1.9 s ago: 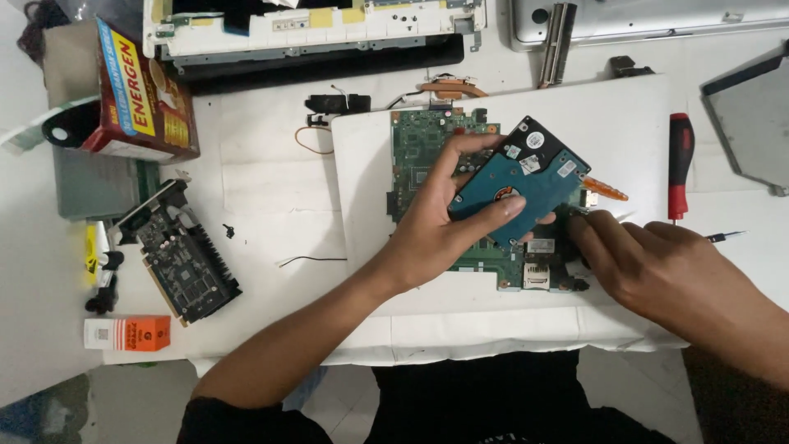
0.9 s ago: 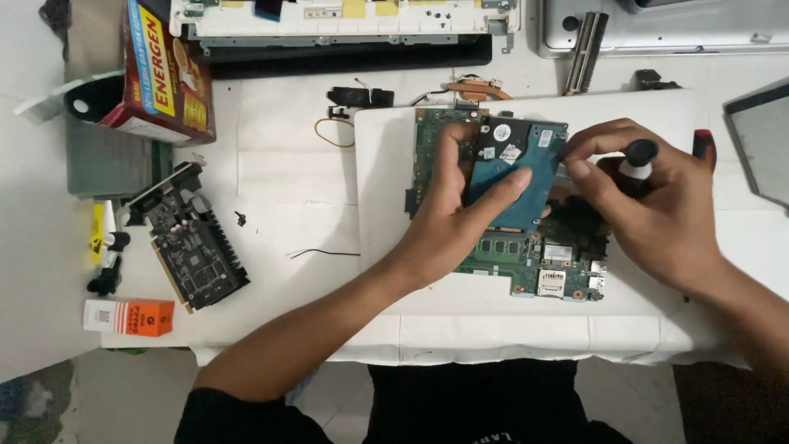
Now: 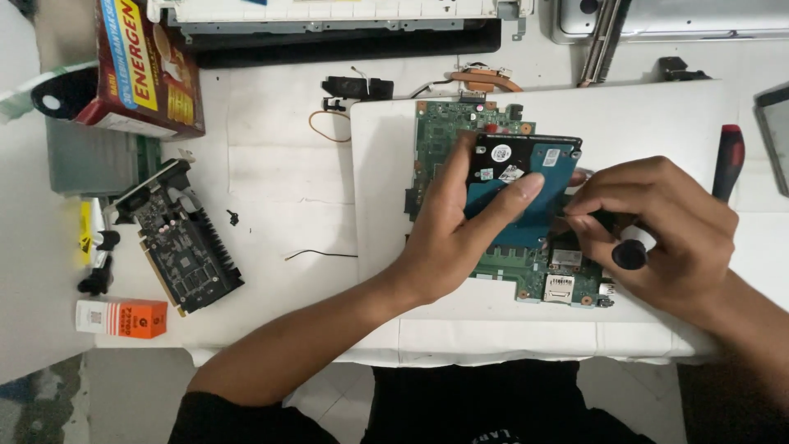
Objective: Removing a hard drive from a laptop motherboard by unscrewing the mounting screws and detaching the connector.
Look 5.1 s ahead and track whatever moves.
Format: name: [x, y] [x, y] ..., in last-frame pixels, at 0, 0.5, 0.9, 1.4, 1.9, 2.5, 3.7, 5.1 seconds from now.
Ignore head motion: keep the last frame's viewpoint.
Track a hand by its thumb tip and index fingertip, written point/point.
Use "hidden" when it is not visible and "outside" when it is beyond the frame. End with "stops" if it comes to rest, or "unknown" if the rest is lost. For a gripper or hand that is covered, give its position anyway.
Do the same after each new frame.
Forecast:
2.5-inch laptop hard drive: [520, 187] [519, 192] [523, 196] [525, 200] [528, 207] [521, 210] [501, 195] [502, 198]
blue hard drive circuit board: [520, 202] [524, 210] [523, 216] [525, 226] [529, 231] [525, 235] [508, 210] [505, 215]
black and white precision screwdriver: [636, 234] [645, 253] [586, 268] [593, 275] [635, 302] [613, 290] [598, 258] [612, 219]
left hand: [526, 184]/[519, 137] [533, 188]/[526, 148] [536, 198]/[528, 170] [538, 199]/[540, 146] [545, 208]/[548, 177] [541, 214]/[536, 187] [514, 184]/[506, 167] [515, 193]/[503, 172]
right hand: [572, 207]/[576, 207] [585, 210]/[589, 209] [558, 219]/[572, 214] [568, 223]/[584, 221] [598, 247]/[612, 258] [601, 225]/[605, 233] [546, 220]/[560, 208] [558, 214]/[566, 199]

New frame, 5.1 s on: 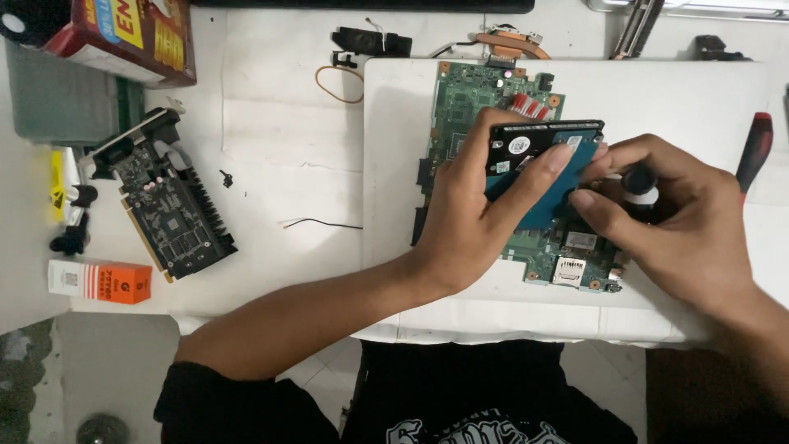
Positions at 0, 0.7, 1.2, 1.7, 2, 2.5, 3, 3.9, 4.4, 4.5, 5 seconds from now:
2.5-inch laptop hard drive: [539, 170] [558, 160] [563, 157] [555, 157] [554, 158] [549, 162] [544, 159] [556, 160] [553, 161] [552, 161] [546, 153]
blue hard drive circuit board: [540, 189] [557, 174] [565, 168] [557, 168] [556, 167] [551, 171] [546, 168] [560, 175] [557, 174] [555, 174] [552, 166]
black and white precision screwdriver: [640, 201] [677, 194] [682, 176] [666, 171] [666, 170] [655, 176] [665, 172] [641, 234] [640, 223] [642, 222] [635, 227]
left hand: [556, 165]/[541, 141] [578, 172]/[566, 119] [582, 184]/[565, 112] [575, 181]/[558, 107] [576, 181]/[559, 103] [580, 196]/[555, 111] [578, 191]/[552, 107] [558, 162]/[545, 87] [548, 158]/[548, 95] [546, 157]/[549, 94] [544, 151]/[577, 103]
right hand: [581, 194]/[592, 178] [604, 180]/[616, 181] [613, 174]/[616, 175] [607, 176]/[610, 174] [604, 177]/[607, 175] [599, 186]/[599, 181] [610, 170]/[618, 161] [583, 215]/[574, 194] [575, 215]/[580, 186] [593, 202]/[585, 187] [592, 191]/[575, 185]

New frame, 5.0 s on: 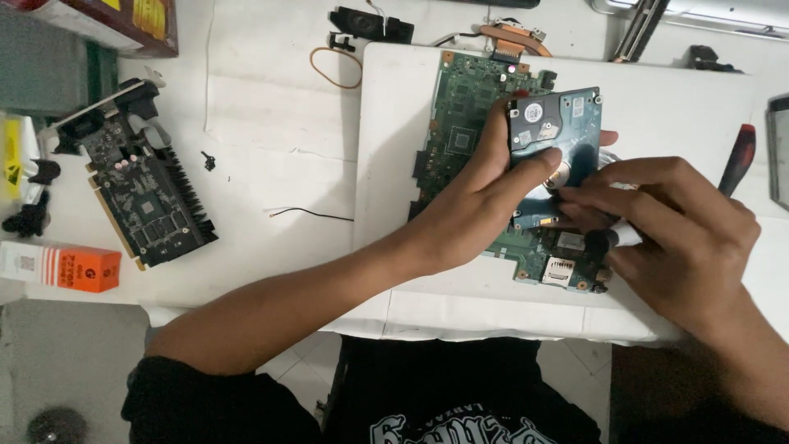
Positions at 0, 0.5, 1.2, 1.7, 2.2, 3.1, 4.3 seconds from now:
black and white precision screwdriver: [631, 233] [630, 227] [620, 222] [609, 227] [635, 217] [596, 235] [604, 231]
left hand: [553, 152]/[584, 106] [556, 157]/[564, 93] [559, 160]/[575, 109] [557, 162]/[559, 101] [560, 166]/[565, 110] [553, 160]/[564, 98] [556, 163]/[564, 105]
right hand: [590, 195]/[575, 189] [567, 204]/[575, 189] [569, 205]/[579, 184] [598, 184]/[580, 184] [572, 202]/[585, 187] [582, 190]/[580, 184] [618, 189]/[578, 185]

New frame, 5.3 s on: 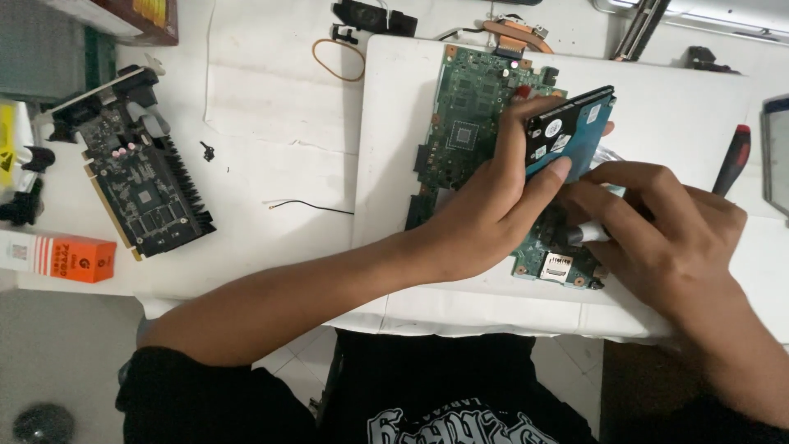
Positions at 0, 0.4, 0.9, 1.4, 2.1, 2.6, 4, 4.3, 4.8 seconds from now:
2.5-inch laptop hard drive: [565, 147] [565, 146] [553, 147] [551, 145] [523, 89] [530, 109] [575, 109] [567, 109] [573, 119]
blue hard drive circuit board: [571, 157] [571, 156] [559, 158] [556, 156] [527, 104] [532, 120] [578, 124] [570, 125] [574, 135]
black and white precision screwdriver: [600, 231] [599, 237] [603, 239] [607, 241] [568, 293] [528, 308] [611, 232] [616, 230] [624, 239]
left hand: [563, 165]/[570, 104] [561, 165]/[570, 103] [556, 152]/[576, 111] [557, 146]/[588, 111] [519, 95]/[521, 46] [550, 145]/[546, 60] [583, 122]/[586, 57] [560, 103]/[559, 42] [549, 99]/[570, 84]
right hand: [575, 190]/[580, 182] [569, 195]/[582, 186] [564, 198]/[575, 185] [566, 212]/[574, 192] [551, 266]/[521, 249] [524, 277]/[495, 262] [595, 179]/[573, 177] [609, 166]/[576, 168] [622, 232]/[583, 174]

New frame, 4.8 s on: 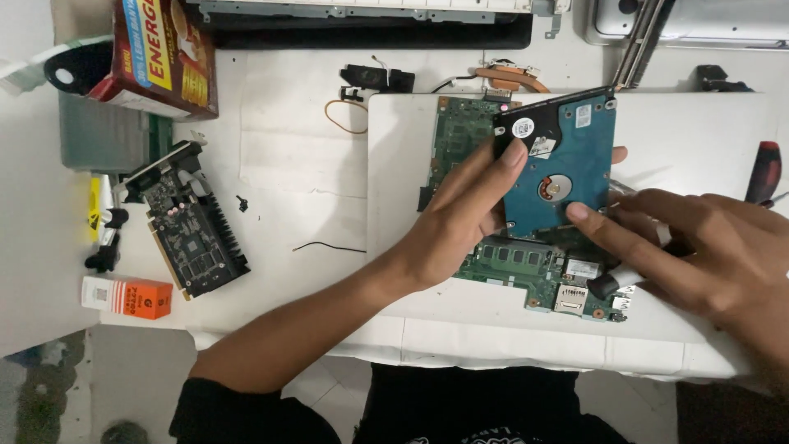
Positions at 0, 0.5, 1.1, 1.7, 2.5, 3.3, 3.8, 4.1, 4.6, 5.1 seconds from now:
2.5-inch laptop hard drive: [554, 163] [560, 167] [559, 168] [529, 185] [521, 195] [513, 208] [514, 205] [523, 182] [533, 162] [538, 179]
blue hard drive circuit board: [556, 178] [561, 183] [560, 184] [536, 200] [529, 210] [522, 223] [521, 221] [531, 196] [540, 174] [547, 188]
black and white precision screwdriver: [632, 273] [636, 279] [637, 284] [623, 289] [614, 292] [606, 300] [610, 299] [616, 274] [628, 274] [642, 288]
left hand: [519, 152]/[555, 126] [508, 159]/[516, 120] [524, 169]/[552, 130] [543, 173]/[523, 165] [541, 179]/[509, 184] [534, 193]/[510, 202] [533, 184]/[510, 201] [536, 167]/[515, 173] [551, 174]/[544, 132] [557, 198]/[553, 151]
right hand: [635, 263]/[579, 209] [640, 258]/[581, 210] [629, 261]/[582, 217] [605, 232]/[556, 231] [601, 233]/[547, 239] [601, 242]/[538, 252] [604, 250]/[542, 252] [599, 226]/[562, 218] [606, 234]/[600, 206] [595, 222]/[578, 222]

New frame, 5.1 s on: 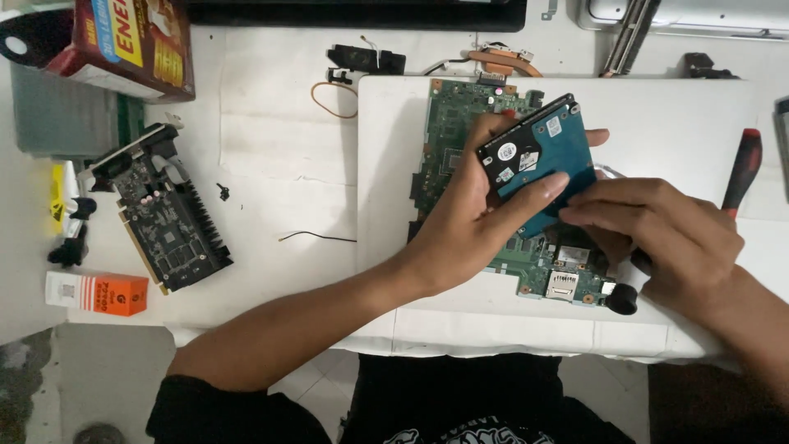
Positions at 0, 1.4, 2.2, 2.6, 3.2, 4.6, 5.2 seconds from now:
2.5-inch laptop hard drive: [536, 164] [370, 87] [373, 165] [583, 163] [581, 164] [581, 149] [583, 156]
blue hard drive circuit board: [544, 174] [409, 62] [330, 132] [309, 150] stops
black and white precision screwdriver: [635, 274] [640, 225] [622, 227] [705, 250] [665, 224] [694, 230] [715, 213]
left hand: [557, 183]/[550, 135] [413, 95]/[415, 20] [336, 121]/[423, 117] [589, 149]/[593, 121] [573, 215]/[579, 97] [584, 207]/[556, 126] [573, 199]/[561, 128]
right hand: [588, 209]/[572, 209] [617, 169]/[631, 163] [591, 207]/[613, 168] [682, 181]/[714, 187] [622, 174]/[641, 177] [637, 175]/[739, 161] [630, 167]/[758, 140]

